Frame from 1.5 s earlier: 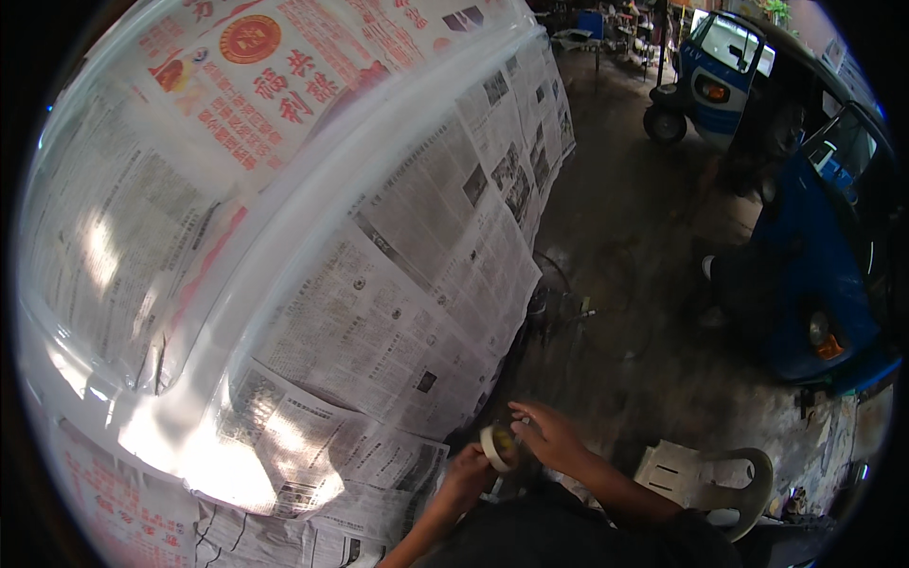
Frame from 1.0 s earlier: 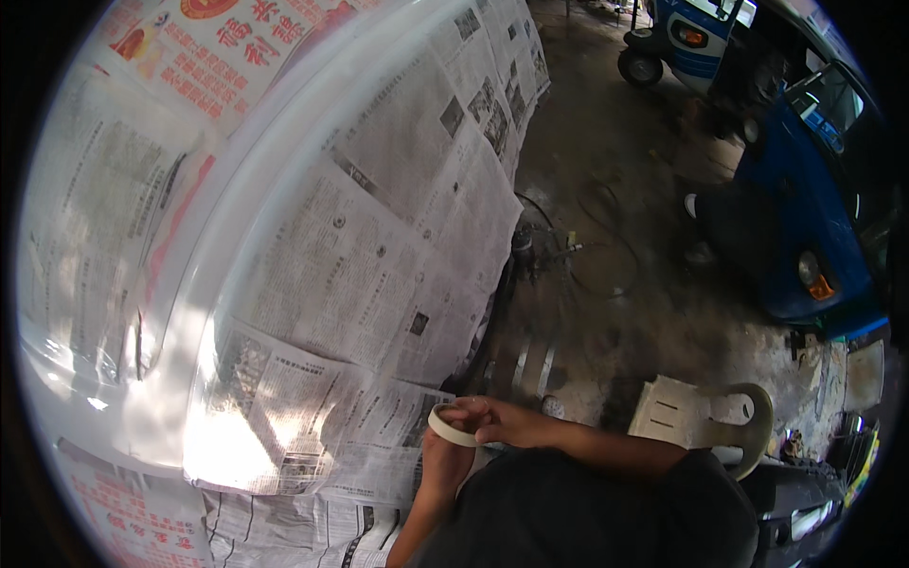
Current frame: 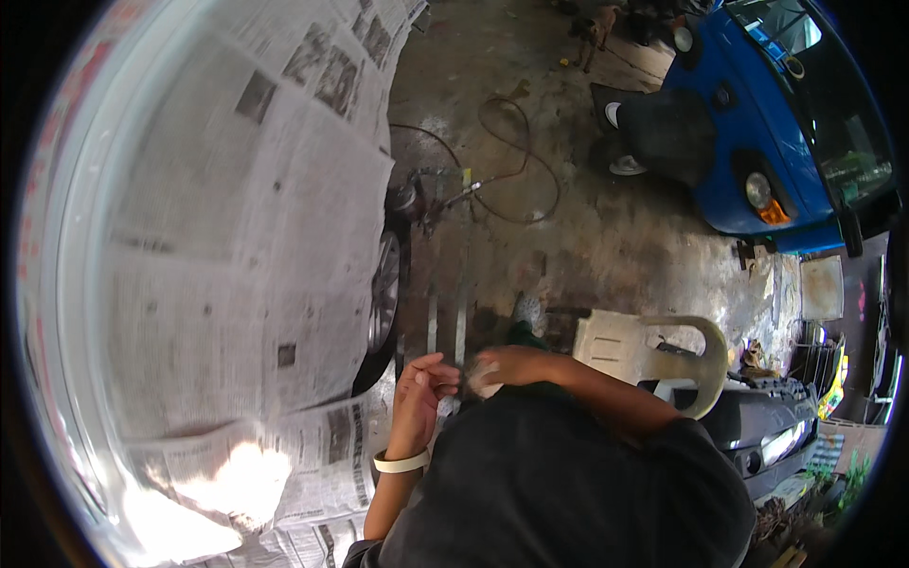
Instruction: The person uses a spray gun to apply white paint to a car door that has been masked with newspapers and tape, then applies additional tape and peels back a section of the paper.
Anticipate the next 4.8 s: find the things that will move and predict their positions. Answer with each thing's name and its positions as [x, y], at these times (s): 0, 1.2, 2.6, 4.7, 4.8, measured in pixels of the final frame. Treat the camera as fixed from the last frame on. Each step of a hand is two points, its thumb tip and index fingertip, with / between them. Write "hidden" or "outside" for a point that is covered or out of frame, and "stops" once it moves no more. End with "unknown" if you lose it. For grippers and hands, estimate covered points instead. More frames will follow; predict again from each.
roll of masking tape: [402, 461] [452, 248] [339, 510] outside outside
metal spray gun with paint cup: [413, 202] [413, 202] [406, 422] [360, 485] [359, 484]
red air hose: [520, 170] [520, 170] [504, 295] hidden hidden
left hand: [418, 373]/[437, 357] [439, 222]/[445, 225] [362, 476]/[350, 428] [343, 555]/[334, 554] [343, 555]/[334, 553]
right hand: [485, 383]/[481, 357] [617, 290]/[615, 281] [426, 456]/[425, 432] [351, 546]/[352, 517] [351, 547]/[350, 518]

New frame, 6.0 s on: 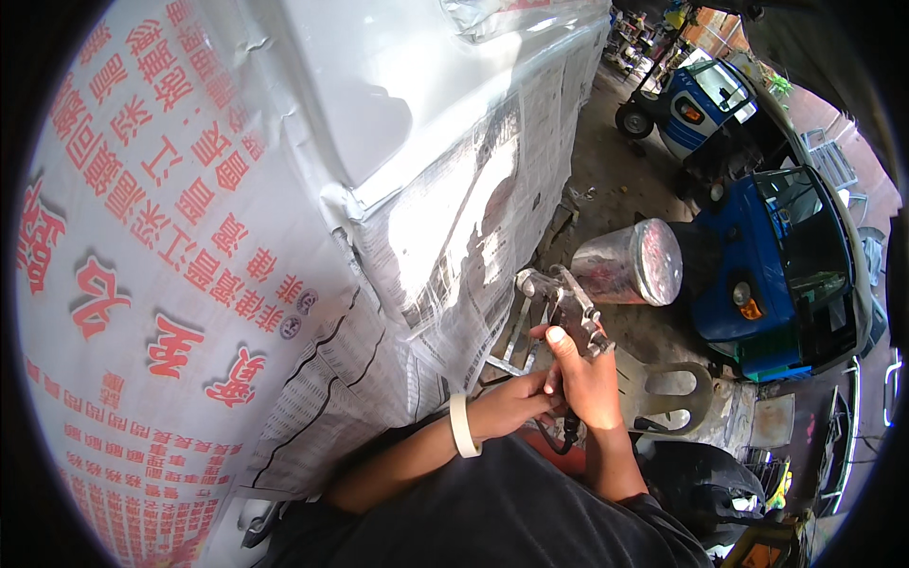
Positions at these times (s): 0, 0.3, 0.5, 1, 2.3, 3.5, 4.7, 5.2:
roll of masking tape: [463, 425] [449, 429] [450, 434] [456, 425] [485, 428] [534, 411] hidden hidden
metal spray gun with paint cup: [594, 288] [583, 289] [576, 293] [676, 310] hidden hidden hidden hidden
red air hose: [561, 440] [552, 443] [560, 443] [590, 465] [637, 496] hidden hidden hidden
left hand: [559, 396]/[567, 398] [549, 395]/[555, 401] [555, 405]/[563, 401] [591, 447]/[616, 416] [615, 439]/[646, 375] [655, 430]/[675, 412] [659, 485]/[699, 444] [642, 494]/[707, 424]
right hand: [556, 328]/[550, 324] [541, 331]/[544, 331] [534, 352]/[547, 336] [471, 499]/[599, 349] outside/[728, 187] unknown

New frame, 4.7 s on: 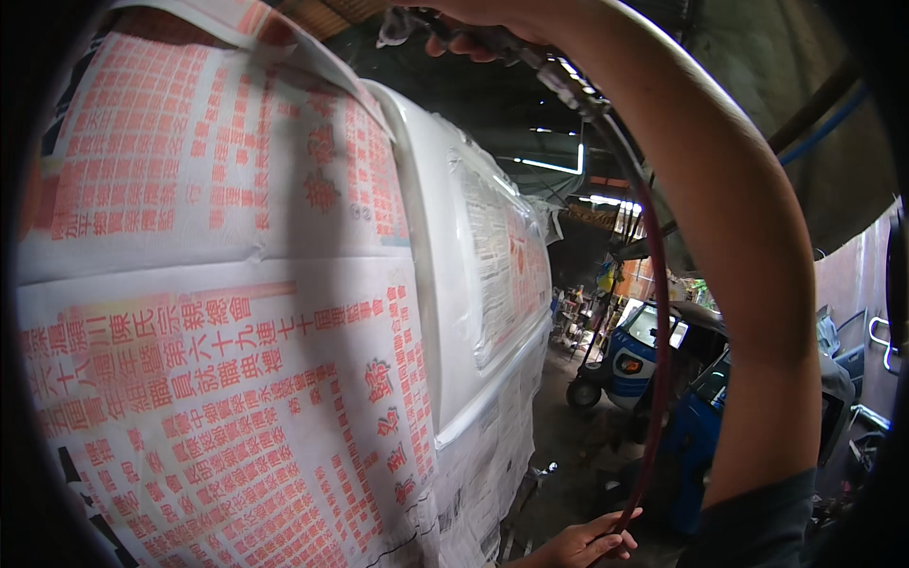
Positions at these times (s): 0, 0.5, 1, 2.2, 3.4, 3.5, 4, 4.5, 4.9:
metal spray gun with paint cup: [433, 26] [384, 6] [430, 14] [643, 303] [551, 512] [550, 514] [546, 521] [503, 529] [502, 530]
red air hose: [660, 327] [616, 317] [678, 323] [668, 537] [512, 529] [540, 559] outside outside outside
left hand: [620, 537]/[637, 516] [602, 529]/[622, 494] [616, 538]/[639, 512] outside [520, 539]/[513, 538] [520, 546]/[512, 544] [523, 563]/[515, 560] outside [517, 567]/[509, 567]
right hand: outside/[416, 29] outside/[360, 7] outside/[408, 12] [653, 377]/[646, 347] [549, 537]/[543, 526] [545, 533]/[543, 526] [537, 531]/[537, 532] [496, 536]/[496, 535] [499, 549]/[506, 547]

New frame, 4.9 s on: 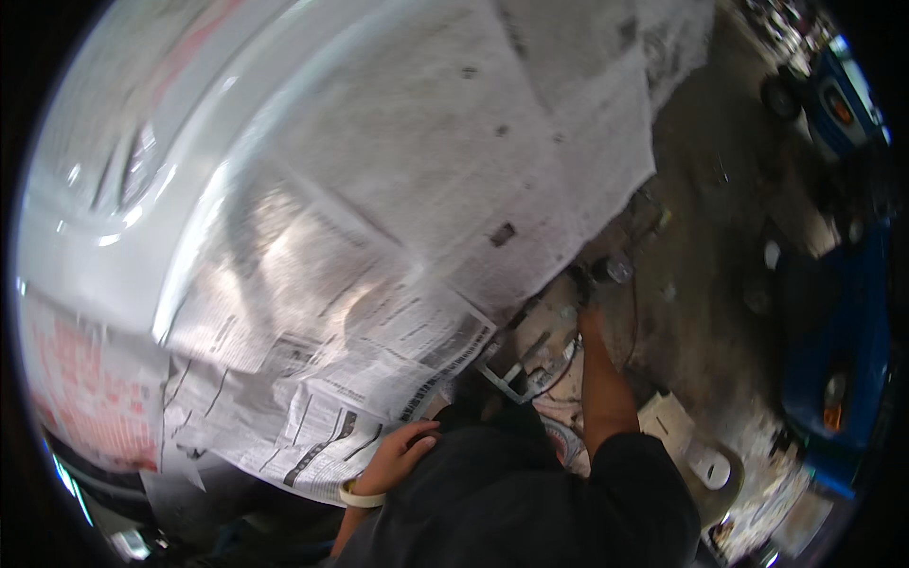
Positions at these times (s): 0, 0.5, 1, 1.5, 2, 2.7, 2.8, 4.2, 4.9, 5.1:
roll of masking tape: [362, 496] [252, 515] [259, 487] [255, 468] [240, 474] [212, 491] [212, 490] [199, 495] [151, 491] [151, 491]
left hand: [434, 441]/[439, 428] [236, 448]/[218, 405] [235, 419]/[200, 366] [228, 406]/[199, 350] [212, 414]/[198, 354] [183, 438]/[176, 378] [181, 436]/[177, 377] [204, 459]/[174, 432] [116, 412]/[106, 413] [115, 409]/[102, 412]
right hand: [578, 306]/[593, 301] [452, 366]/[449, 354] [281, 436]/[267, 415] [278, 438]/[268, 417] [248, 420]/[240, 389] [199, 385]/[204, 344] [198, 383]/[205, 340] [191, 409]/[165, 380] [172, 426]/[146, 416] [169, 434]/[152, 428]

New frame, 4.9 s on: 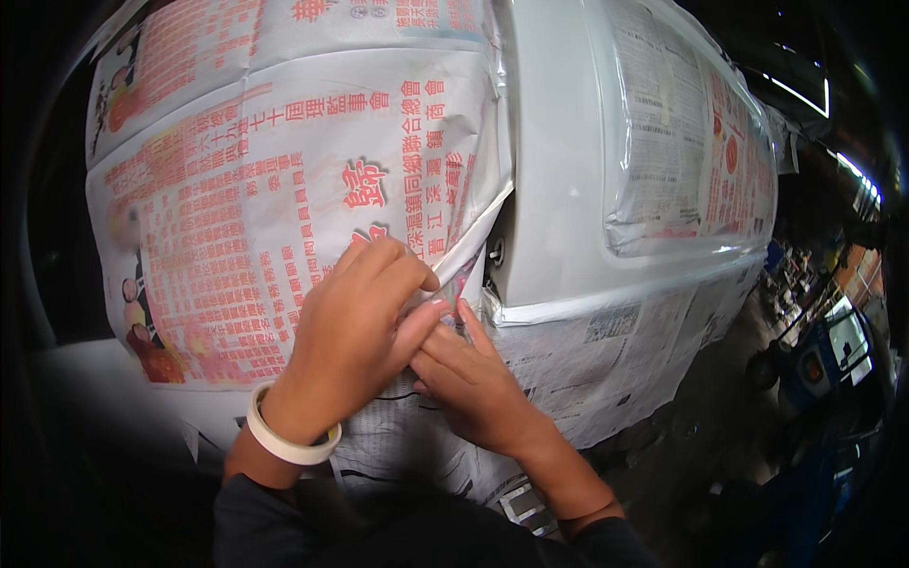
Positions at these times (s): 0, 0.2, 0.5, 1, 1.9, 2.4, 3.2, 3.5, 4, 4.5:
roll of masking tape: [293, 427] [286, 427] [286, 440] [281, 455] [188, 445] [317, 136] [219, 175] [194, 196] [205, 107] [279, 34]
newspaper sheet with red Chinese print: [291, 213] [291, 205] [288, 209] [271, 203] [253, 127] [203, 148] [279, 147] [270, 140] [270, 138] [287, 138]
left hand: [431, 307]/[422, 290] [426, 302]/[411, 281] [415, 290]/[393, 284] [358, 283]/[344, 294] [304, 178]/[301, 148] [492, 30]/[472, 14] outside outside outside outside
right hand: [419, 382]/[400, 345] [412, 387]/[392, 363] [403, 397]/[382, 380] [476, 271]/[482, 242] [337, 254]/[335, 201] [334, 269]/[328, 230] [342, 281]/[334, 248] [338, 286]/[336, 256] [332, 289]/[331, 250] [335, 287]/[332, 247]

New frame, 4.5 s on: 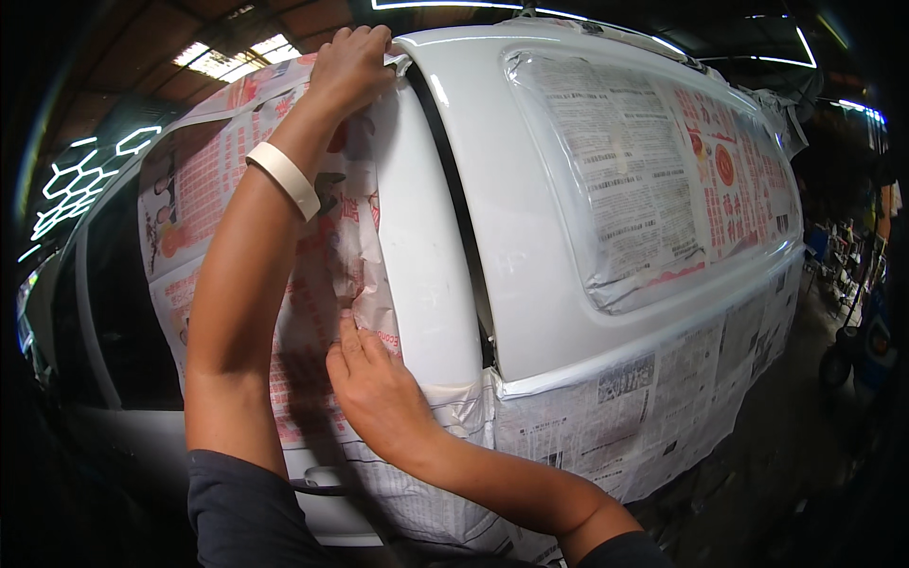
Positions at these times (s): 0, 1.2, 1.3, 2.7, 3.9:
roll of masking tape: [284, 180] [289, 145] [292, 143] [236, 155] [208, 275]
newspaper sheet with red Chinese print: [315, 256] [314, 257] [314, 257] [286, 260] [272, 286]
left hand: [382, 70]/[386, 48] [385, 52]/[379, 49] [386, 54]/[380, 51] [302, 57]/[290, 56] [294, 123]/[299, 96]
right hand: [351, 375]/[344, 346] [350, 377]/[343, 342] [351, 378]/[343, 342] [353, 378]/[345, 341] [434, 532]/[421, 492]

